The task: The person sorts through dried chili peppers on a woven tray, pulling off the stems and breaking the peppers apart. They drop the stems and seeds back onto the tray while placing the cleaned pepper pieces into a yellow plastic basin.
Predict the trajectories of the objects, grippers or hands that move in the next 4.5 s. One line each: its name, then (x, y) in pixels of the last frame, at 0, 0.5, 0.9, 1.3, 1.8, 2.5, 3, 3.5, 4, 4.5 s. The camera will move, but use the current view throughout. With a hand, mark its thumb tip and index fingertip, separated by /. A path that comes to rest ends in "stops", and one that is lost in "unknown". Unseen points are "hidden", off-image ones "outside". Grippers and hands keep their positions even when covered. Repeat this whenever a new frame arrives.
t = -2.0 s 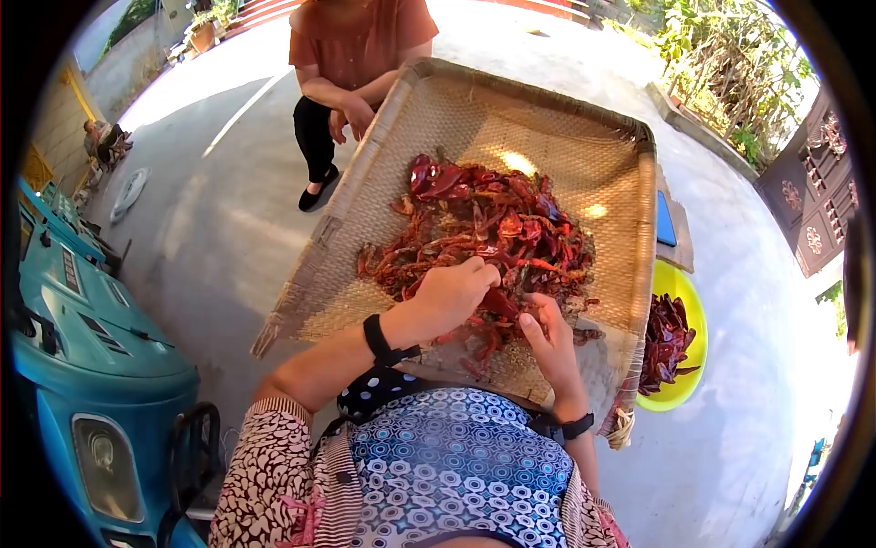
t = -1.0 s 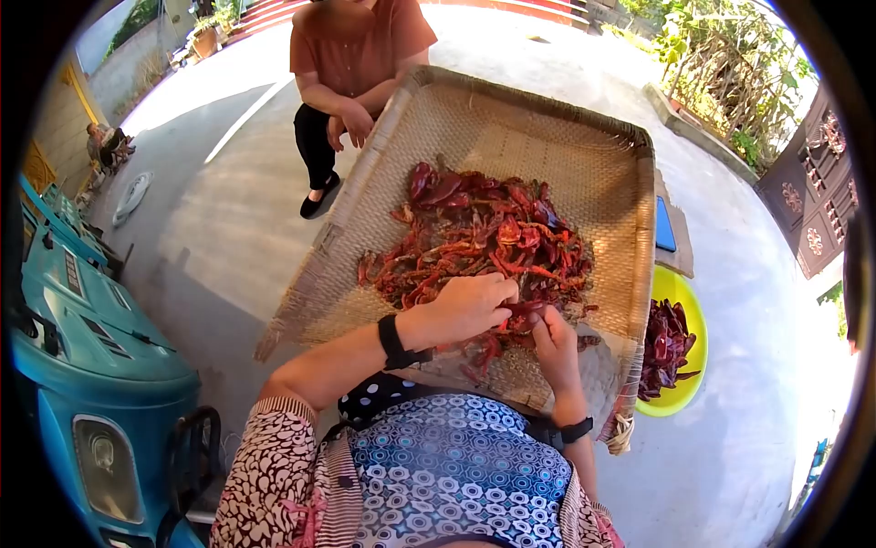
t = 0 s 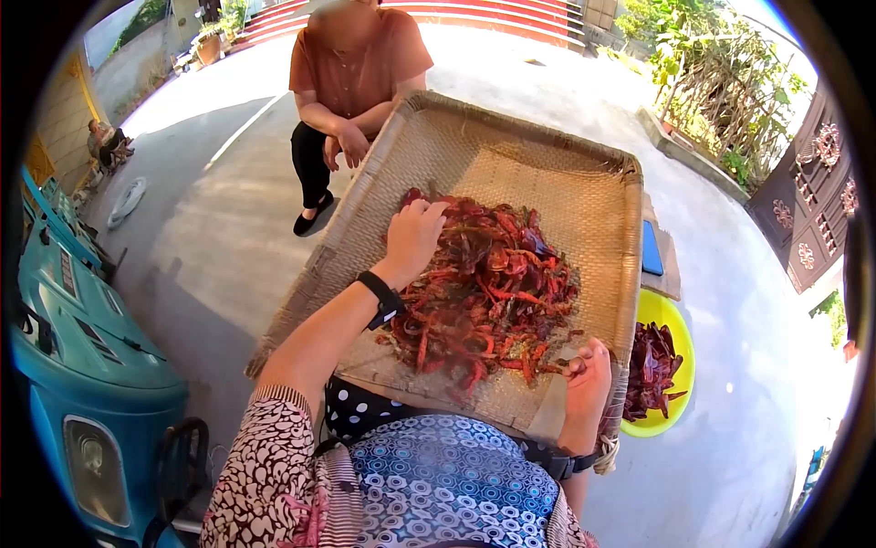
pile of dried red chili peppers: (479, 285) (479, 285) (479, 285) (479, 285) (479, 285) (479, 285) (479, 285) (479, 285) (465, 285) (454, 283)
dark red dried chili pepper: hidden (499, 350) (607, 322) hidden hidden hidden hidden hidden hidden hidden
dark red dried chili pepper: hidden (488, 331) (467, 309) (499, 350) hidden hidden hidden hidden hidden hidden
dark red dried chili pepper: hidden hidden hidden hidden hidden (488, 293) (558, 329) hidden hidden hidden
glossy red dried chili pepper: (412, 209) (412, 209) (412, 209) (412, 209) (411, 204) (479, 305) (489, 320) (517, 353) (627, 330) hidden
left hand: (443, 223)/(443, 209) (482, 338)/(491, 332) (462, 318)/(471, 304) (484, 360)/(489, 350) (417, 240)/(416, 215) (464, 303)/(466, 309) (470, 342)/(473, 340) (484, 366)/(492, 361) (470, 350)/(482, 301) (469, 350)/(480, 300)
right hand: (602, 349)/(594, 340) (508, 349)/(502, 342) (614, 342)/(601, 336) (510, 354)/(508, 346) (649, 355)/(639, 344) (530, 342)/(526, 333) (578, 343)/(569, 343) (535, 347)/(530, 341) (622, 339)/(648, 325) (536, 280)/(549, 249)

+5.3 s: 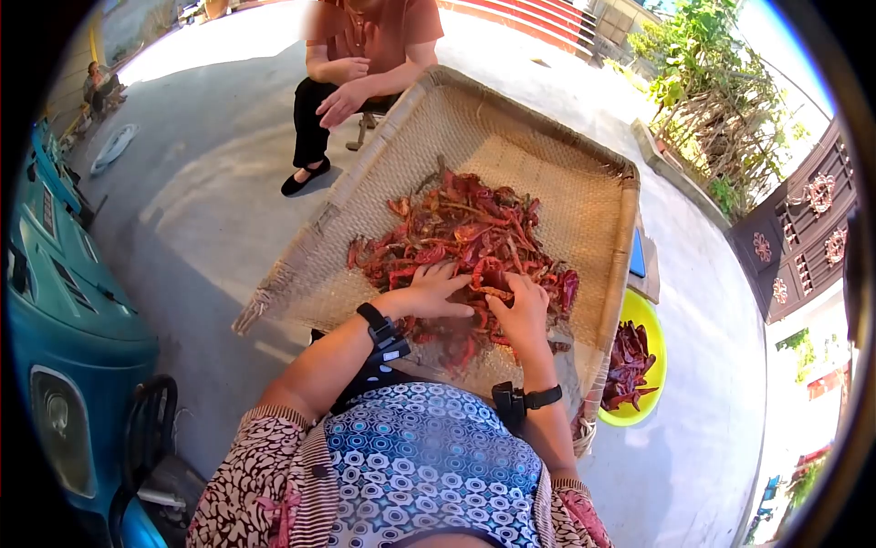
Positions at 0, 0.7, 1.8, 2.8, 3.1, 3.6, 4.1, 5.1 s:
pile of dried red chili peppers: (463, 253) (463, 257) (479, 264) stops
dark purple dried chili pepper: (506, 262) (478, 297) hidden hidden hidden hidden hidden hidden
wide red dried chili pepper: hidden hidden hidden hidden (476, 267) (486, 264) (503, 309) (482, 322)
left hand: (472, 316)/(468, 276) (462, 287)/(458, 289) (467, 254)/(464, 227) (448, 259)/(471, 251) (468, 291)/(473, 242) (479, 273)/(468, 254) (490, 314)/(494, 298) (464, 325)/(476, 314)
right hand: (490, 296)/(507, 271) (502, 302)/(515, 283) (639, 332)/(627, 320) (536, 311)/(529, 307) (532, 311)/(525, 307) (526, 312)/(519, 308) (515, 312)/(513, 307) (492, 341)/(490, 305)

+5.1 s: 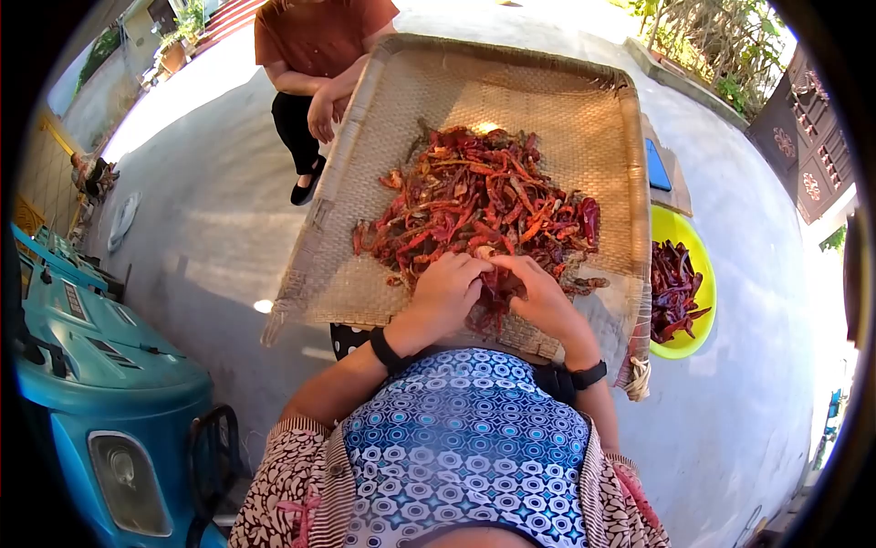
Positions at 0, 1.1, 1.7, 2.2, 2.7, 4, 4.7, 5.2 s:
left hand: (478, 283)/(487, 268) (508, 243)/(512, 231) (474, 224)/(478, 222) (472, 223)/(478, 220) (445, 158)/(458, 135) (502, 250)/(510, 241) (517, 254)/(519, 243) (452, 148)/(438, 125)
right hand: (511, 294)/(499, 256) (545, 262)/(542, 256) (583, 231)/(599, 214) (589, 238)/(591, 225) (623, 242)/(619, 235) (534, 261)/(525, 270) (529, 263)/(525, 254) (604, 192)/(589, 190)

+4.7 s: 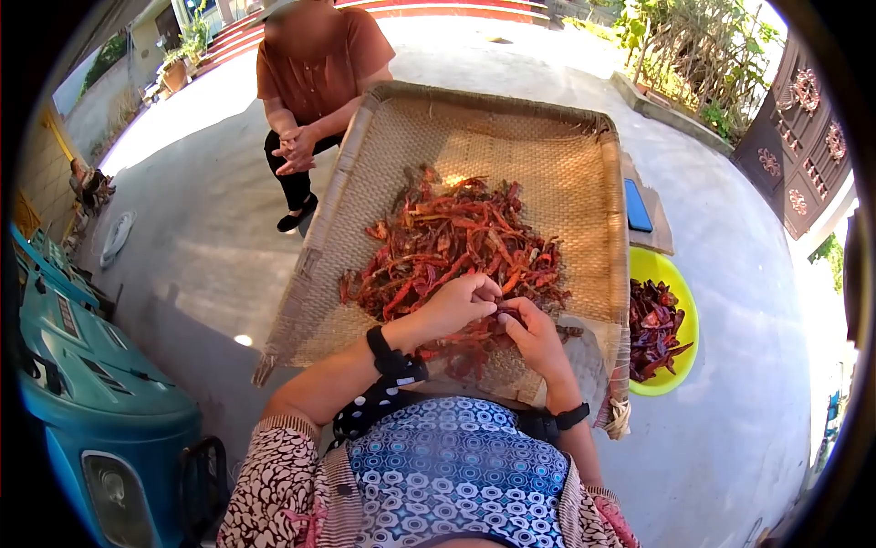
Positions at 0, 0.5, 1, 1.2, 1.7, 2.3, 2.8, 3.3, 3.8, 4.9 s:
pile of dried red chili peppers: (454, 253) (460, 263) (457, 267) (458, 280) (461, 283) (451, 302) (449, 290) (449, 292) (450, 296) (458, 291)
left hand: (494, 307)/(497, 295) (435, 201)/(422, 176) (465, 193)/(459, 187) (463, 199)/(452, 215) (423, 266)/(407, 258) (457, 230)/(449, 230) (453, 328)/(477, 291) (461, 387)/(467, 376) (450, 362)/(448, 357) (502, 349)/(510, 341)
right hand: (505, 315)/(502, 306) (579, 244)/(565, 241) (479, 204)/(490, 192) (461, 225)/(464, 211) (448, 301)/(446, 280) (514, 252)/(517, 249) (512, 302)/(517, 284) (534, 360)/(548, 348) (535, 368)/(538, 351) (515, 351)/(515, 343)

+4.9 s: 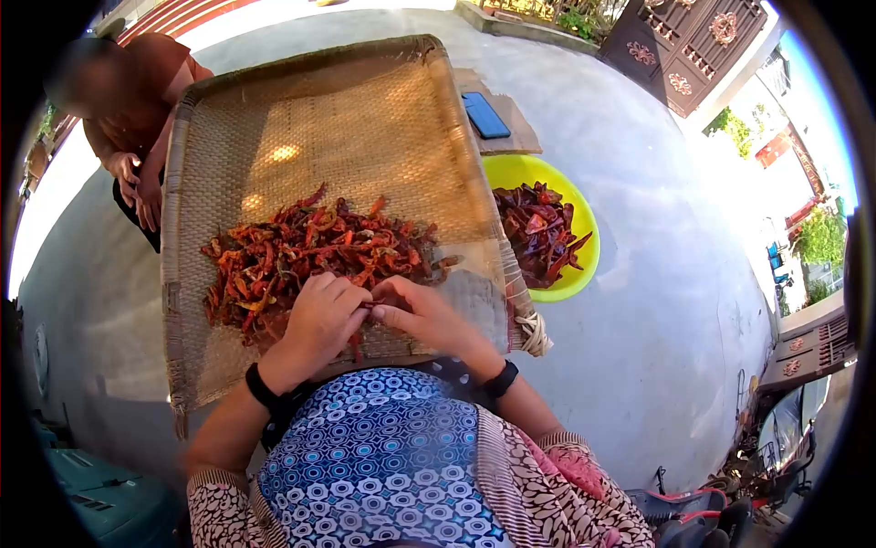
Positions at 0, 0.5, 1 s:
small dried chili pepper: (372, 304) (482, 259) hidden
left hand: (364, 311)/(367, 301) (339, 276)/(343, 265) (352, 301)/(353, 281)
right hand: (378, 308)/(378, 299) (492, 236)/(477, 239) (396, 293)/(395, 294)

